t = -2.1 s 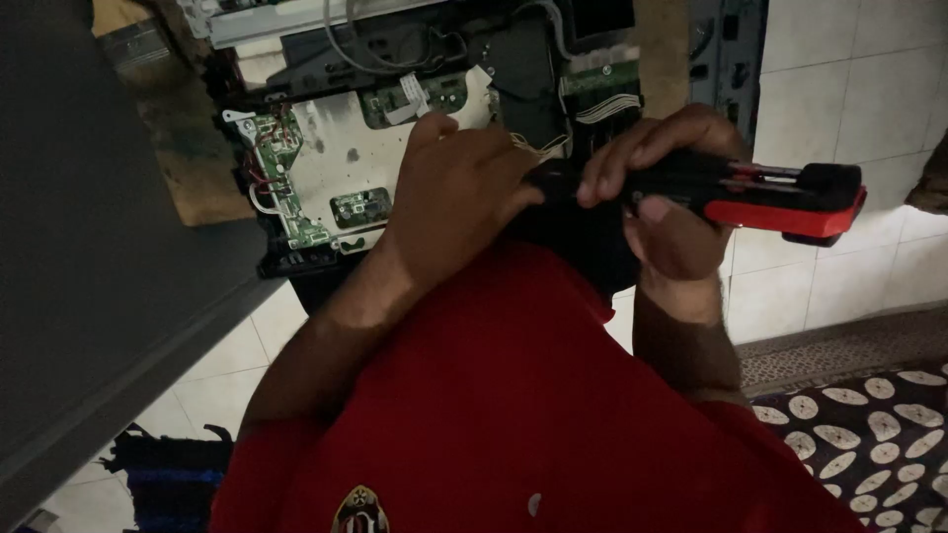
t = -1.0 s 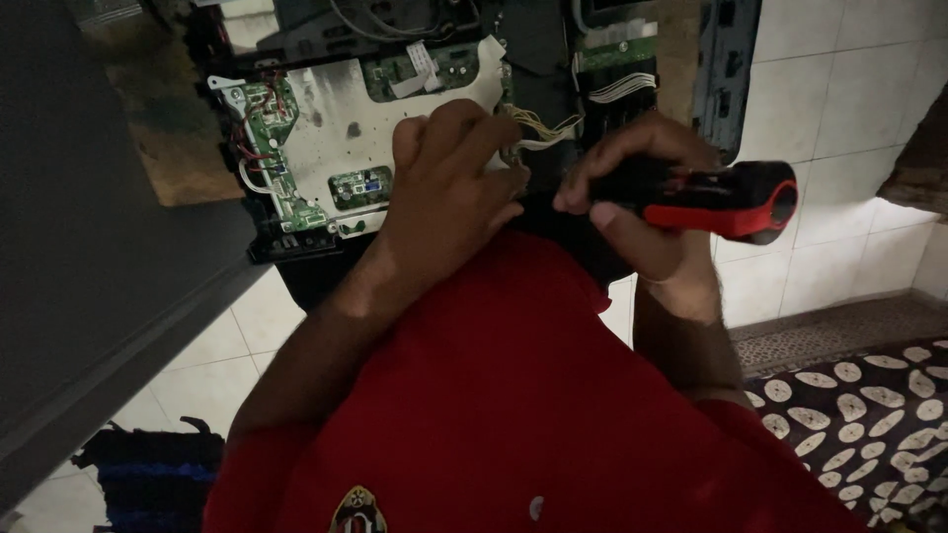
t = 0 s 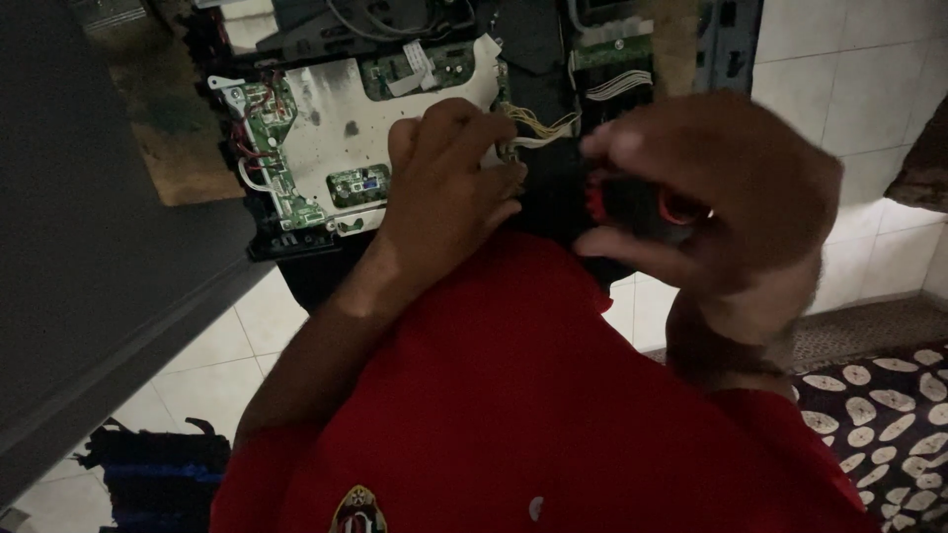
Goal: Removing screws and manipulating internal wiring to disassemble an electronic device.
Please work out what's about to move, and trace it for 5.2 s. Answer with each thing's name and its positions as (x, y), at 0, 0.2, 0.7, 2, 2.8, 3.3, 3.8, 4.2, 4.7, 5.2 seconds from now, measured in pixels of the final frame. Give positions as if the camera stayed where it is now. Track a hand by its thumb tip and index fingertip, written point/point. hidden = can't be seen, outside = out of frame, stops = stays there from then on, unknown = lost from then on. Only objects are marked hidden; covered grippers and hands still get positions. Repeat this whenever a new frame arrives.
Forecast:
black and red multi-bit screwdriver: (644, 204) (639, 206) (658, 213) (644, 215) (643, 231) (614, 193) (606, 183) (629, 149) (613, 118) (628, 151)
left hand: (507, 212)/(518, 169) (513, 216)/(522, 171) (512, 213)/(519, 178) (509, 218)/(518, 179) (510, 214)/(521, 178) (557, 194)/(546, 182) (518, 191)/(522, 189) (563, 201)/(534, 182) (532, 172)/(538, 157) (557, 186)/(546, 185)
right hand: (565, 243)/(622, 146) (603, 225)/(609, 146) (634, 233)/(621, 154) (608, 237)/(612, 149) (616, 263)/(637, 145) (593, 234)/(582, 127) (548, 237)/(558, 113) (533, 209)/(592, 73) (544, 200)/(614, 50) (563, 202)/(608, 46)

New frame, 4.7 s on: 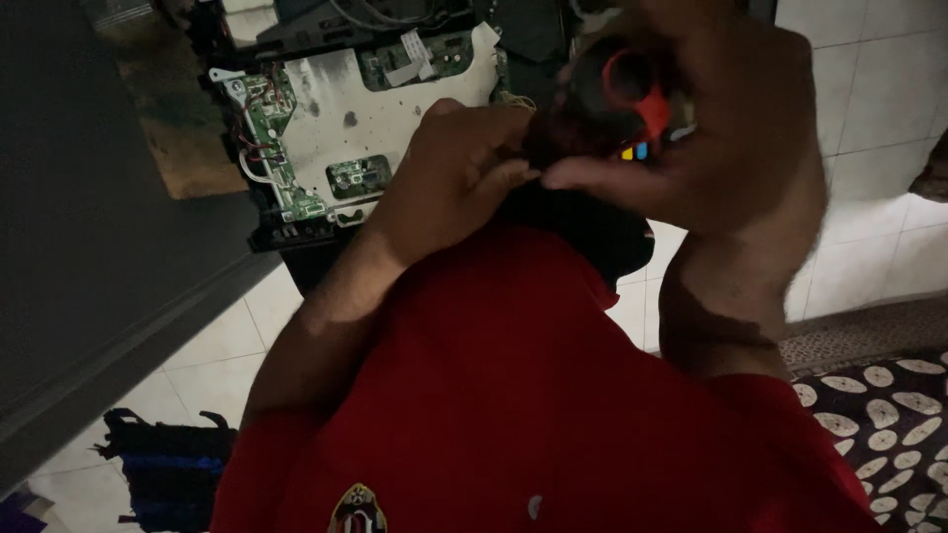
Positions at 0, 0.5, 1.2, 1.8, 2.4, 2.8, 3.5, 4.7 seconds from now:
black and red multi-bit screwdriver: (607, 104) (619, 133) (623, 150) (624, 158) (757, 151) (699, 70) (698, 61) (715, 145)
left hand: (529, 161)/(534, 146) (551, 174)/(542, 174) (547, 173)/(518, 186) (554, 177)/(549, 170) (393, 148)/(404, 138) (283, 108)/(293, 102) (390, 94)/(370, 31) (499, 82)/(522, 92)
right hand: (539, 188)/(608, 34) (556, 188)/(595, 24) (551, 225)/(620, 5) (528, 207)/(552, 106) (624, 177)/(689, 91) (588, 69)/(662, 8) (590, 51)/(630, 1) (593, 170)/(669, 75)

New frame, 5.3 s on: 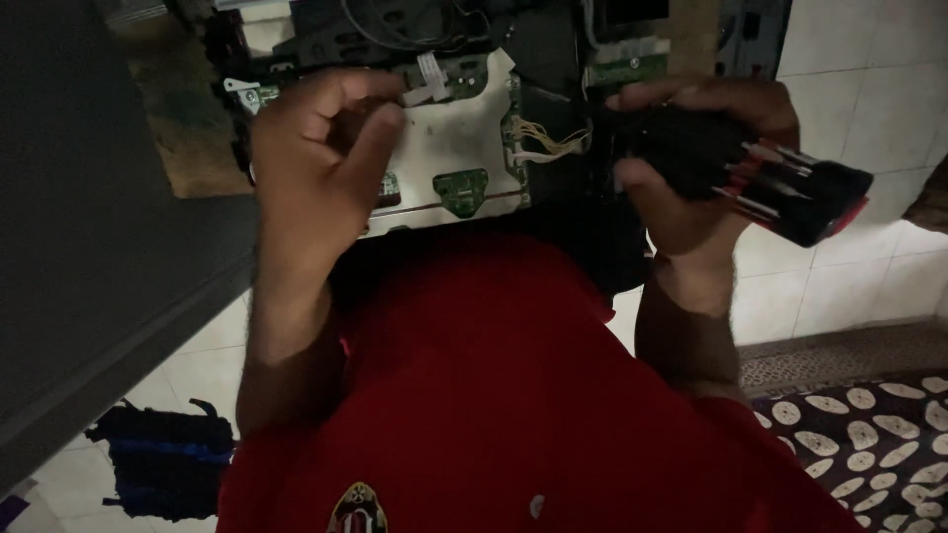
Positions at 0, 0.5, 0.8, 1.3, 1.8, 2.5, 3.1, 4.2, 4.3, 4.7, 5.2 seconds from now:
black and red multi-bit screwdriver: (726, 163) (757, 168) (784, 148) (760, 131) (769, 138) (765, 137) (733, 138) (738, 164) (742, 168) (752, 179) (762, 177)
left hand: (393, 105)/(403, 89) (264, 111)/(261, 89) (217, 108)/(205, 94) (240, 124)/(220, 116) (273, 150)/(237, 120) (260, 154)/(237, 121) (287, 185)/(227, 131) (426, 235)/(435, 171) (443, 230)/(444, 141) (465, 236)/(469, 94) (477, 239)/(466, 87)
right hand: (618, 180)/(696, 100) (662, 174)/(734, 112) (719, 167)/(777, 102) (682, 179)/(734, 79) (677, 180)/(737, 92) (677, 169)/(734, 91) (661, 172)/(712, 93) (669, 193)/(723, 120) (669, 196)/(725, 125) (676, 206)/(733, 137) (674, 206)/(735, 137)

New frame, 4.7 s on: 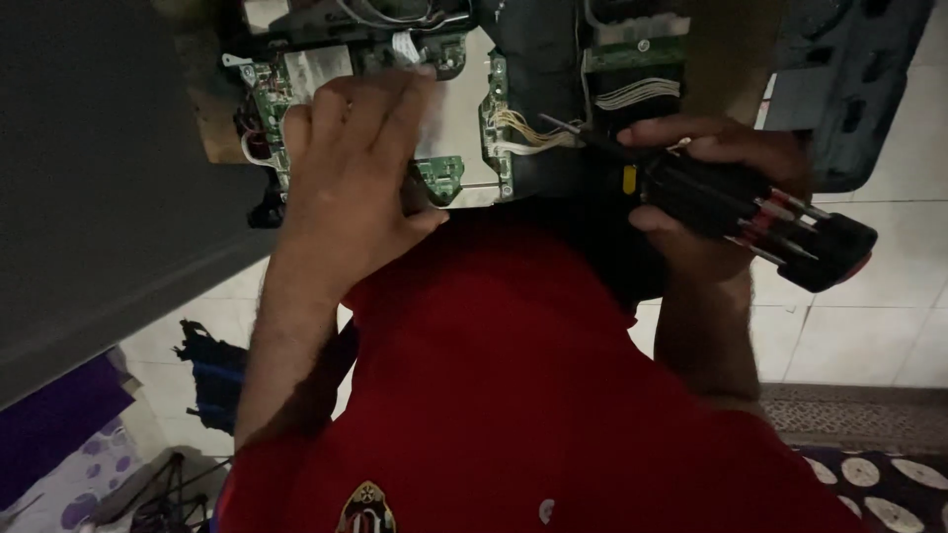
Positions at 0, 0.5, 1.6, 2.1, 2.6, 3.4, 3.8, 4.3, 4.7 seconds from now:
black and red multi-bit screwdriver: (721, 203) (736, 202) (743, 176) (744, 142) (702, 156) (628, 184) (696, 155) (753, 150) (738, 150)
opened black printer with metal-shielded circuit board: (432, 68) (432, 68) (432, 68) (420, 67) (424, 75) (418, 113) (428, 98) (436, 93) (439, 81)
left hand: (437, 228)/(428, 83) (449, 233)/(429, 76) (304, 171)/(225, 81) (166, 176)/(221, 87) (179, 183)/(235, 93) (299, 229)/(193, 191) (301, 244)/(190, 208) (268, 219)/(202, 202) (171, 169)/(243, 86)
right hand: (635, 224)/(701, 151) (634, 223)/(704, 151) (686, 207)/(755, 134) (802, 153)/(761, 97) (761, 153)/(725, 127) (635, 222)/(653, 161) (572, 245)/(830, 76) (793, 167)/(804, 123) (800, 149)/(763, 110)

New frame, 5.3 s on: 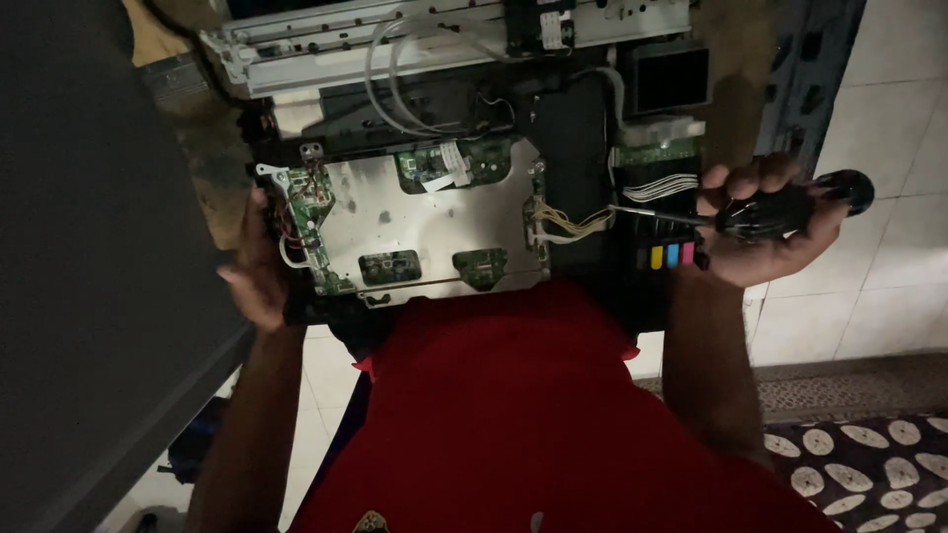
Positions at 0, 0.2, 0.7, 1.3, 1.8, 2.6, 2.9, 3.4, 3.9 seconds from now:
black and red multi-bit screwdriver: (770, 212) (806, 198) (818, 181) (776, 190) (760, 178) (806, 261) (750, 343) (782, 336) (696, 224)
opened black printer with metal-shielded circuit board: (474, 173) (472, 180) (484, 188) (507, 167) (508, 148) (477, 177) stops
left hand: (221, 271)/(257, 197) (235, 253)/(250, 168) (250, 211)/(250, 167) (245, 240)/(257, 166) (197, 213)/(249, 153) (473, 403)/(500, 382) (544, 349)/(541, 327) (469, 299)/(466, 262) (269, 277)/(262, 256)
right hand: (836, 213)/(783, 191) (894, 209)/(824, 157) (869, 198)/(871, 123) (817, 215)/(819, 143) (777, 207)/(822, 123) (819, 321)/(882, 216) (704, 368)/(783, 302) (690, 310)/(769, 273) (602, 202)/(663, 181)

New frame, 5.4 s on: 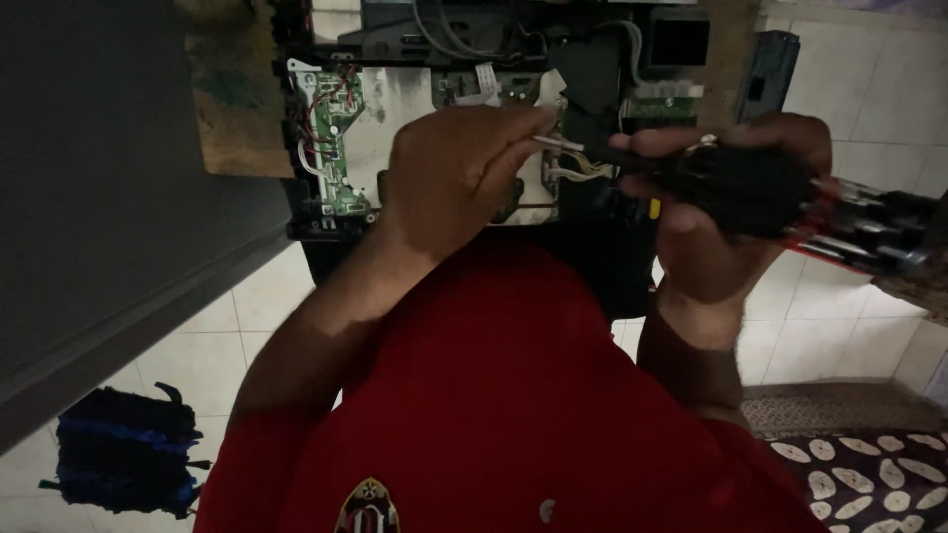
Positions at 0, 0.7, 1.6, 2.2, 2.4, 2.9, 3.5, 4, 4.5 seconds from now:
black and red multi-bit screwdriver: (763, 192) (681, 197) (399, 180) (362, 189) (343, 233) (228, 319) (276, 307) (276, 271) (298, 271)
left hand: (533, 145)/(547, 110) (477, 143)/(484, 129) (297, 229)/(309, 194) (334, 220)/(340, 206) (361, 237)/(341, 242) (337, 221)/(316, 237) (325, 239)/(309, 236) (338, 235)/(330, 217) (347, 216)/(308, 244)
right hand: (680, 222)/(738, 141) (561, 206)/(624, 133) (339, 242)/(321, 176) (318, 250)/(300, 194) (310, 281)/(297, 230) (255, 363)/(139, 303) (266, 357)/(174, 296) (253, 319)/(190, 233) (260, 288)/(202, 261)

